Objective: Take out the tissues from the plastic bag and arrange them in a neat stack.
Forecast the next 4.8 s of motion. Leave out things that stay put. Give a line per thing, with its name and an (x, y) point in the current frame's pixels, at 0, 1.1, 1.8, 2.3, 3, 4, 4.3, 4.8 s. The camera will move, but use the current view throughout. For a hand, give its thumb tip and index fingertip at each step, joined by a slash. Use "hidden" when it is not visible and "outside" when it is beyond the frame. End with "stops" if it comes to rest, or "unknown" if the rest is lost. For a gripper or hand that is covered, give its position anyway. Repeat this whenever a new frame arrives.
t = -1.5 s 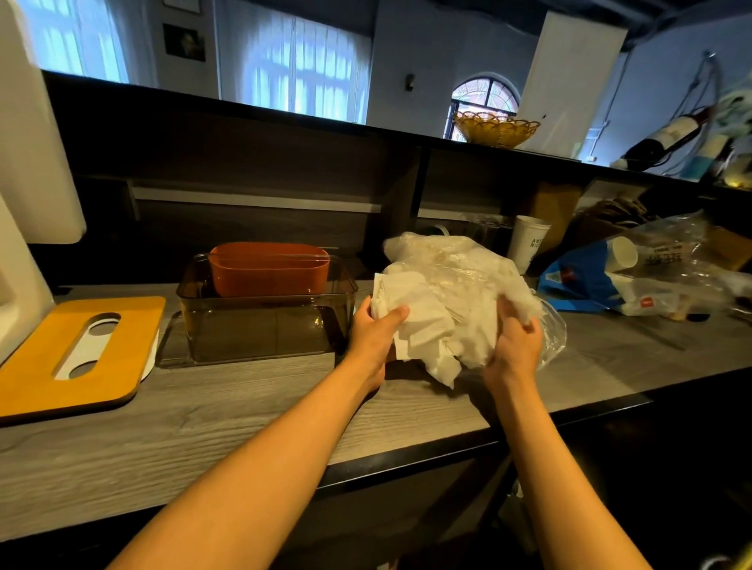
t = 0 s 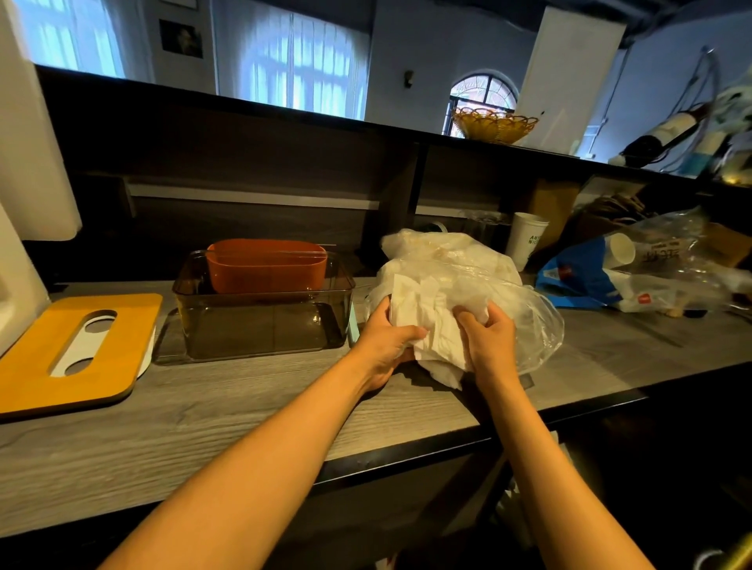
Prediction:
stack of white tissues: (428, 320) (432, 319) (430, 318) (429, 315) (430, 326) (414, 320) (405, 328) (415, 329)
single crumpled white tissue: hidden hidden hidden (441, 372) (443, 388) (436, 385) (440, 390) (450, 404)
left hand: (429, 331)/(412, 295) (434, 315)/(419, 286) (400, 297)/(396, 293) (404, 301)/(398, 287) (404, 296)/(412, 293) (418, 286)/(425, 288) (404, 298)/(420, 305) (417, 315)/(427, 317)
right hand: (458, 307)/(457, 299) (448, 301)/(446, 291) (467, 297)/(461, 290) (473, 293)/(489, 281) (427, 314)/(435, 299) (430, 306)/(418, 290) (427, 313)/(411, 295) (448, 298)/(460, 280)

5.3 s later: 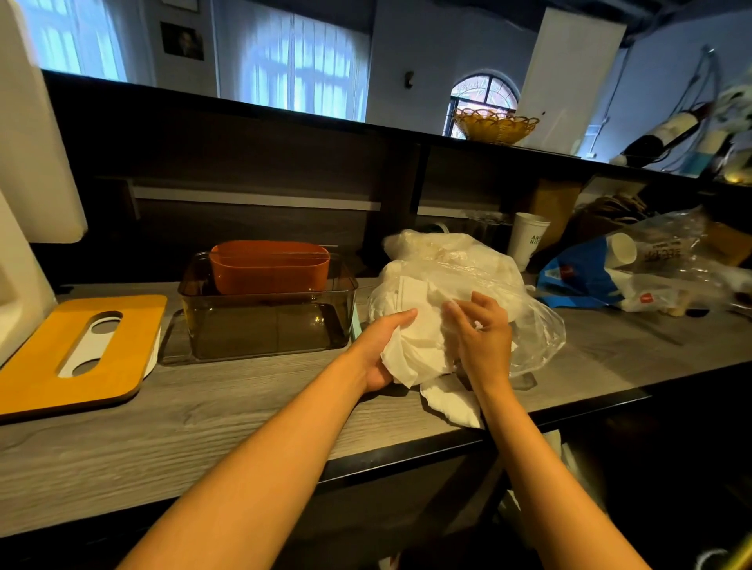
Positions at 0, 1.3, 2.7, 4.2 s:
stack of white tissues: (418, 333) (432, 328) (422, 329) (422, 318)
left hand: (418, 313)/(431, 320) (425, 320)/(421, 313) (422, 311)/(419, 301) (426, 310)/(424, 297)
right hand: (451, 303)/(450, 299) (493, 291)/(507, 276) (461, 304)/(467, 287) (454, 294)/(434, 296)

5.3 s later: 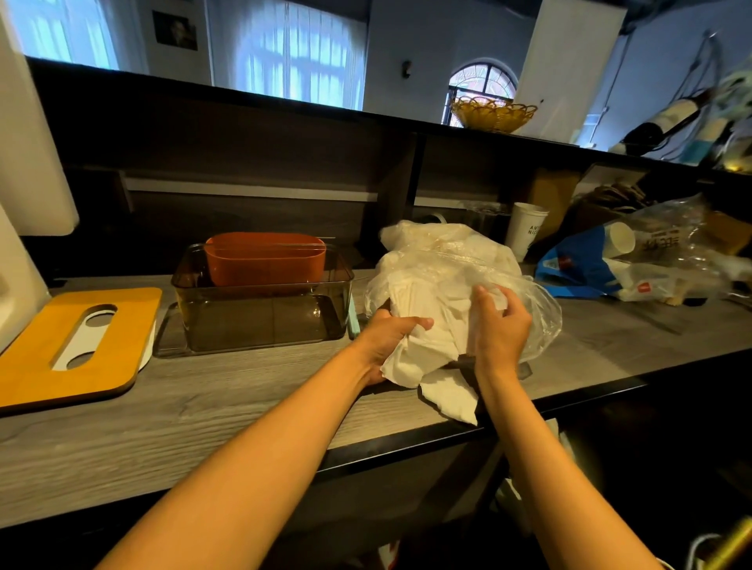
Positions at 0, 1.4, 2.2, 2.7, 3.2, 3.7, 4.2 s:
stack of white tissues: (425, 333) (422, 316) (417, 315) (421, 313) (421, 312) (411, 305) (402, 320)
left hand: (432, 326)/(413, 318) (423, 301)/(417, 296) (414, 304)/(412, 295) (409, 310)/(400, 299) (410, 298)/(422, 293) (376, 280)/(398, 275) (373, 279)/(409, 284)
right hand: (480, 287)/(476, 286) (463, 286)/(456, 287) (449, 292)/(440, 307) (484, 287)/(477, 285) (451, 290)/(442, 298) (464, 282)/(451, 284) (398, 316)/(402, 304)

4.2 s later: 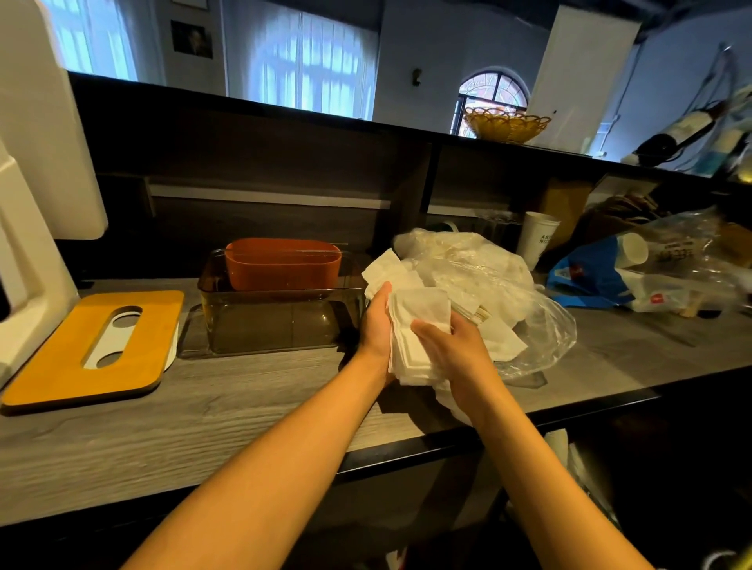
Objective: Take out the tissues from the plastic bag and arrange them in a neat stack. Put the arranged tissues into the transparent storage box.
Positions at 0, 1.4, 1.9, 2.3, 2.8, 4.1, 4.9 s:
stack of white tissues: (417, 327) (386, 328) (280, 381) (253, 377) (247, 371) stops
left hand: (389, 286)/(424, 291) (390, 316)/(389, 317) (275, 371)/(280, 352) (246, 363)/(250, 349) (246, 360)/(248, 347) (213, 335)/(197, 320) (198, 329)/(210, 327)
right hand: (414, 323)/(418, 311) (396, 323)/(388, 312) (292, 321)/(295, 328) (335, 260)/(336, 256) (269, 332)/(272, 319) (261, 333)/(280, 318) (277, 326)/(275, 333)

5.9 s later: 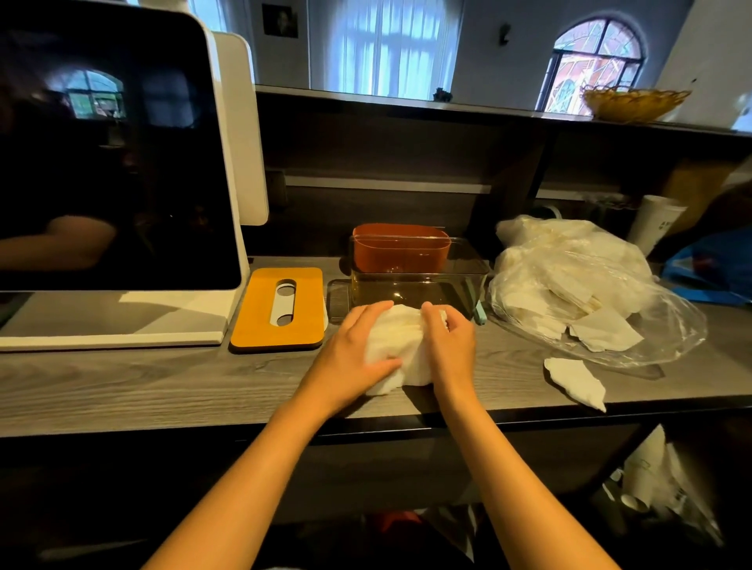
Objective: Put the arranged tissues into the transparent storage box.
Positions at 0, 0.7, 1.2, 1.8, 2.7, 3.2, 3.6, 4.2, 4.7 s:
stack of white tissues: (397, 348) (385, 348) (387, 321) (364, 311) (376, 336) (375, 340) (372, 352) (381, 364) (374, 364)
left hand: (401, 358)/(391, 299) (395, 356)/(388, 302) (382, 307)/(388, 315) (368, 295)/(368, 301) (365, 299)/(355, 292) (350, 303)/(352, 297) (362, 295)/(359, 287) (375, 310)/(385, 312) (382, 365)/(380, 321)
right hand: (426, 305)/(416, 321) (418, 303)/(400, 319) (407, 308)/(405, 294) (371, 334)/(377, 296) (399, 297)/(411, 282) (415, 310)/(402, 311) (397, 313)/(385, 311) (402, 315)/(388, 314) (413, 298)/(391, 318)

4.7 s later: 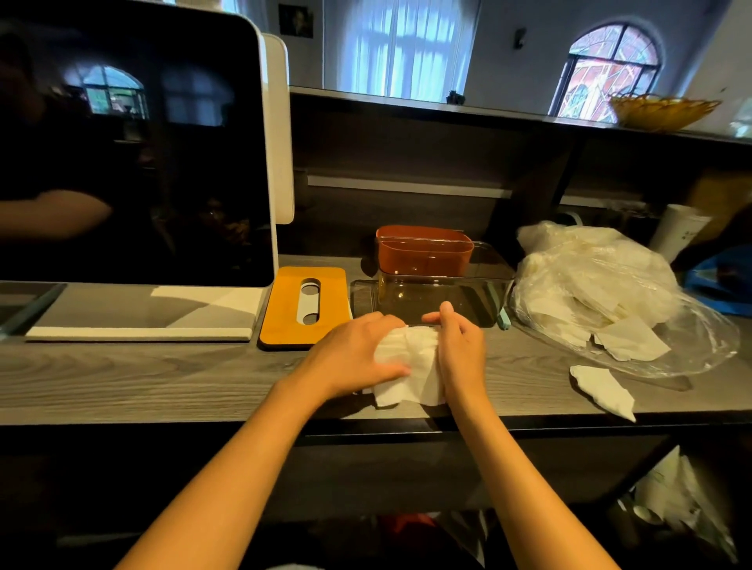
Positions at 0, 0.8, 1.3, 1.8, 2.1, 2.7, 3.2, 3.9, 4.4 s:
stack of white tissues: (409, 365) (420, 322) (411, 295) (396, 243) (417, 234) (400, 280) (400, 290) stops
left hand: (412, 367)/(409, 323) (428, 316)/(421, 310) (416, 274)/(410, 279) (384, 214)/(383, 220) (359, 208)/(375, 227) (361, 242)/(378, 248) (362, 239)/(380, 251) (369, 243)/(385, 238) (512, 316)/(524, 311)
right hand: (444, 302)/(420, 321) (441, 278)/(432, 290) (427, 249)/(427, 248) (402, 223)/(405, 231) (419, 219)/(429, 231) (392, 265)/(409, 260) (396, 239)/(414, 259) (423, 202)/(401, 218) (554, 314)/(540, 309)

